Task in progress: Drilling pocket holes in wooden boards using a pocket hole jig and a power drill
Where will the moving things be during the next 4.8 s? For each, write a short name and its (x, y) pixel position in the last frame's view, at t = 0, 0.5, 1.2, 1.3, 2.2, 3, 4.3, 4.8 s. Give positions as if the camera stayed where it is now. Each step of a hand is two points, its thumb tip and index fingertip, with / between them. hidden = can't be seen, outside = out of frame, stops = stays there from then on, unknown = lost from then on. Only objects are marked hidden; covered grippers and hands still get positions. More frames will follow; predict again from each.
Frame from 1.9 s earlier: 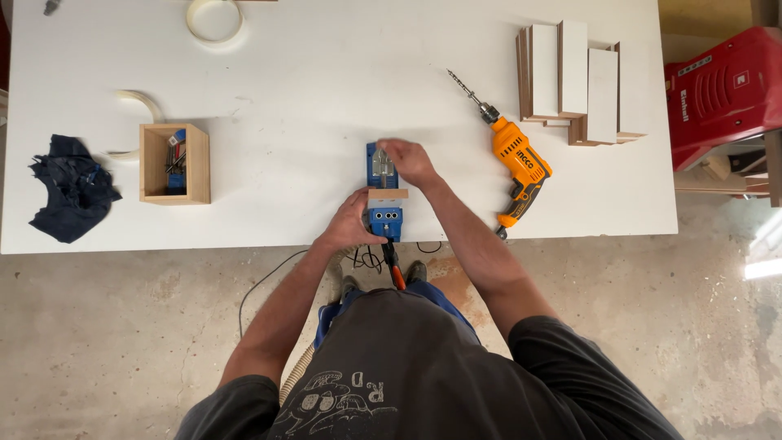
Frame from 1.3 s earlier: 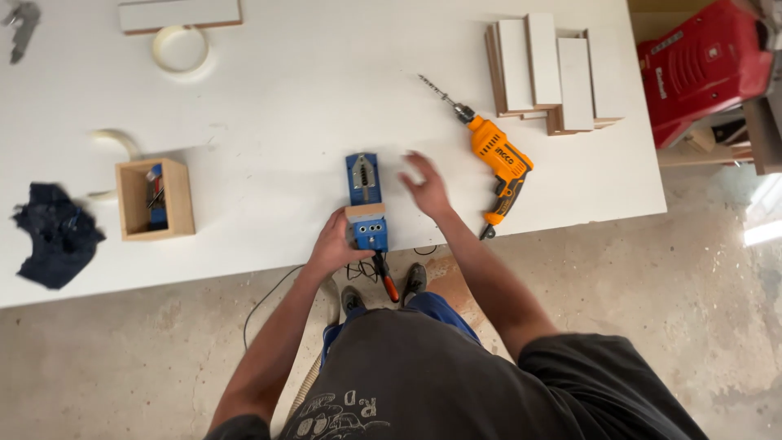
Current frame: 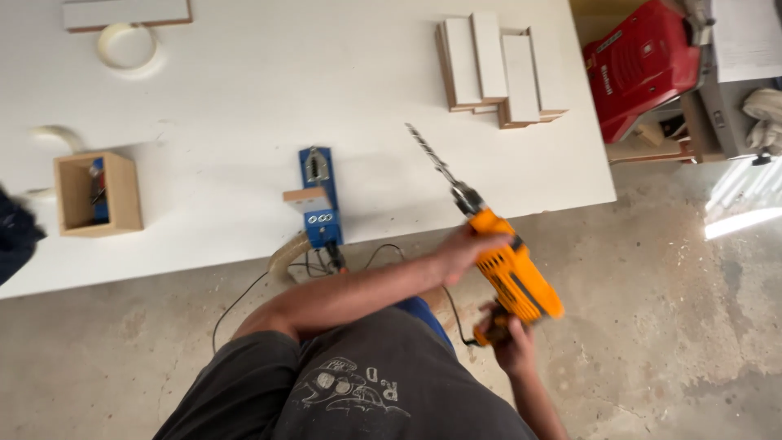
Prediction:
orange power drill: (508, 265) (398, 350) (340, 306) (333, 303) (265, 269) (290, 266) (294, 247) (308, 253)
left hand: (509, 240)/(508, 235) (366, 295)/(411, 309) (321, 252)/(365, 264) (314, 249)/(361, 263) (311, 260)/(287, 216) (328, 245)/(314, 199) stops
right hand: (512, 320)/(496, 302) (439, 416)/(454, 424) (367, 365)/(384, 370) (363, 360)/(384, 365) (319, 305)/(349, 313) (346, 309)/(372, 311) (350, 289)/(369, 289) (366, 293)/(377, 268)

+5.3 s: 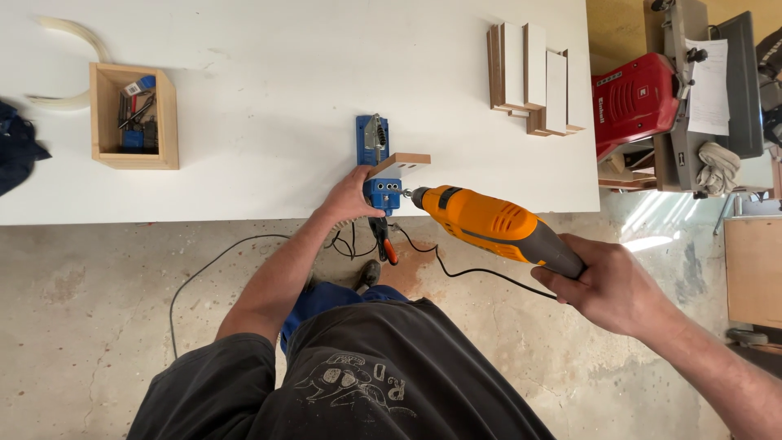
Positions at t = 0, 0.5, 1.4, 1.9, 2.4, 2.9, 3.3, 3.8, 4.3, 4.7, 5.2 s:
orange power drill: (489, 224) (485, 222) (476, 216) (462, 216) (455, 217) (446, 213) (441, 209) (544, 237) (551, 188) (496, 140) (483, 129)
left hand: (385, 217)/(374, 171) (385, 216)/(373, 169) (385, 216)/(374, 170) (386, 214)/(373, 169) (385, 213)/(375, 168) (385, 212)/(375, 168) (386, 212)/(375, 168) (386, 217)/(373, 172) (383, 220)/(367, 175) (378, 215)/(347, 173) (385, 192)/(359, 174)
right hand: (540, 275)/(548, 277) (532, 271)/(538, 268) (525, 264)/(524, 255) (509, 263)/(516, 263) (491, 265)/(508, 262) (483, 261)/(496, 257) (480, 250)/(484, 231) (601, 291)/(597, 263) (565, 221)/(551, 219) (509, 167)/(495, 161) (496, 154)/(482, 149)

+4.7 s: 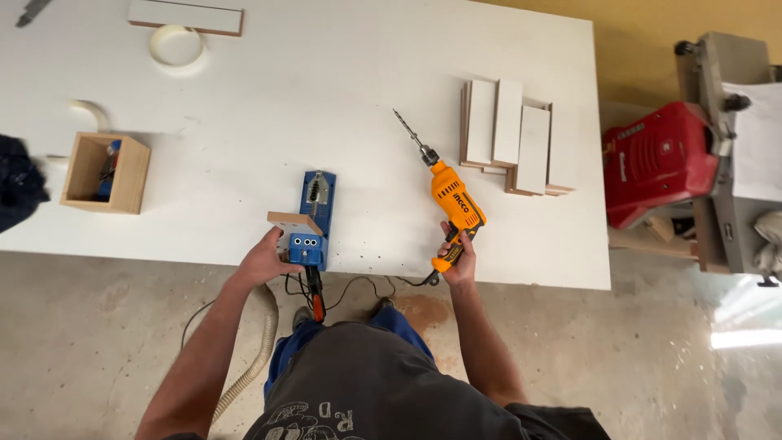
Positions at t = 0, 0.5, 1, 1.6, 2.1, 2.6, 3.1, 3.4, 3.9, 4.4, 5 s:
white laminated board: (293, 222) (288, 223) (288, 222) (297, 223) (215, 171) (220, 197) (174, 267) (165, 219) (169, 169) (178, 178) (178, 178)
left hand: (301, 272)/(282, 227) (297, 250)/(282, 229) (286, 232)/(289, 220) (289, 232)/(293, 222) (222, 184)/(224, 189) (233, 205)/(233, 211) (205, 273)/(131, 240) (184, 232)/(146, 211) (192, 175)/(149, 161) (287, 367)/(289, 367) outside
right hand: (462, 231)/(451, 223) (453, 216)/(441, 209) (447, 210)/(464, 229) (301, 187)/(310, 187) (326, 183)/(315, 185) (253, 231)/(261, 226) (183, 278)/(180, 266) (203, 277)/(207, 251) (311, 298)/(309, 294) (332, 336)/(340, 341) outside

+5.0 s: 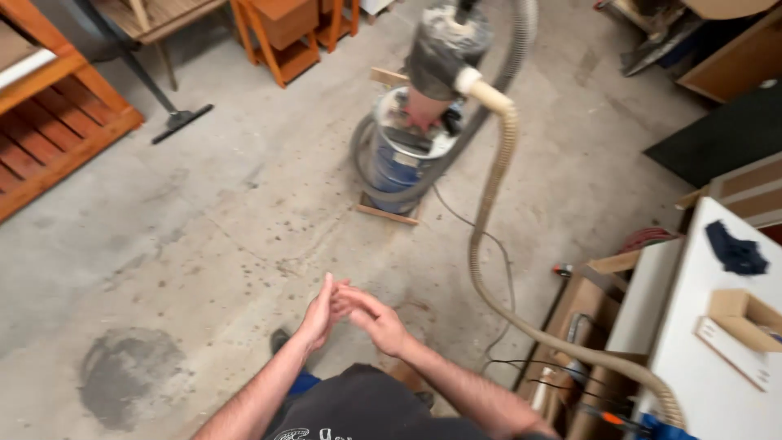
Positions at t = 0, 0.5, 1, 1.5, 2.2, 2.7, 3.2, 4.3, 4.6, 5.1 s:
large black door: (727, 137) (727, 137) (727, 137) (727, 137) (727, 137) (727, 137) outside outside stops
left hand: (329, 274)/(350, 279) (234, 137)/(234, 141) (258, 4)/(255, 10) outside outside outside outside outside outside outside
right hand: (352, 310)/(342, 287) (293, 167)/(293, 172) outside/(320, 5) outside outside (698, 11)/(695, 12) outside outside stops

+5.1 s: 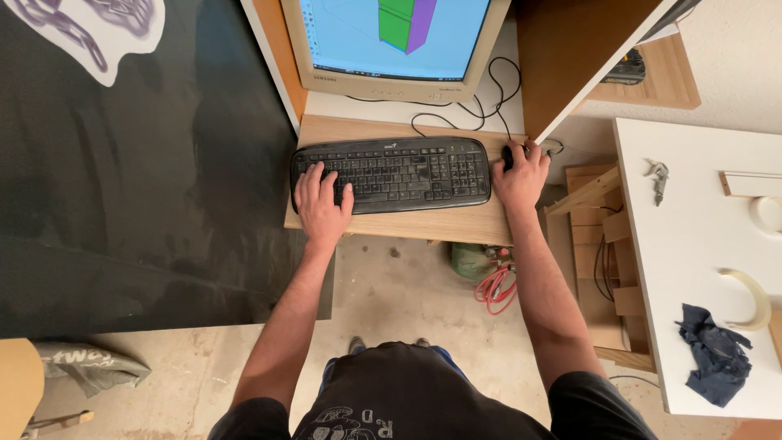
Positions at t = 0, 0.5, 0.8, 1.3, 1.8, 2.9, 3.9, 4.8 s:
left hand: (349, 185)/(335, 174) (348, 184)/(335, 174) (349, 184)/(335, 174) (349, 184)/(334, 174) (348, 185)/(334, 174) (348, 185)/(334, 173) (413, 244)/(409, 220) (413, 244)/(408, 220)

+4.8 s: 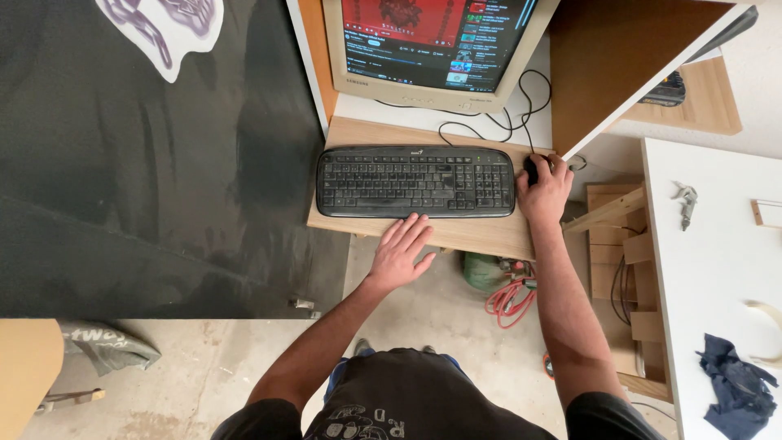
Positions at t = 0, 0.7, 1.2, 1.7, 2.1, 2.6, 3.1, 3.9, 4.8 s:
left hand: (435, 252)/(431, 228) (435, 252)/(432, 229) (424, 213)/(418, 188) (423, 207)/(414, 184) (422, 206)/(413, 184) stops

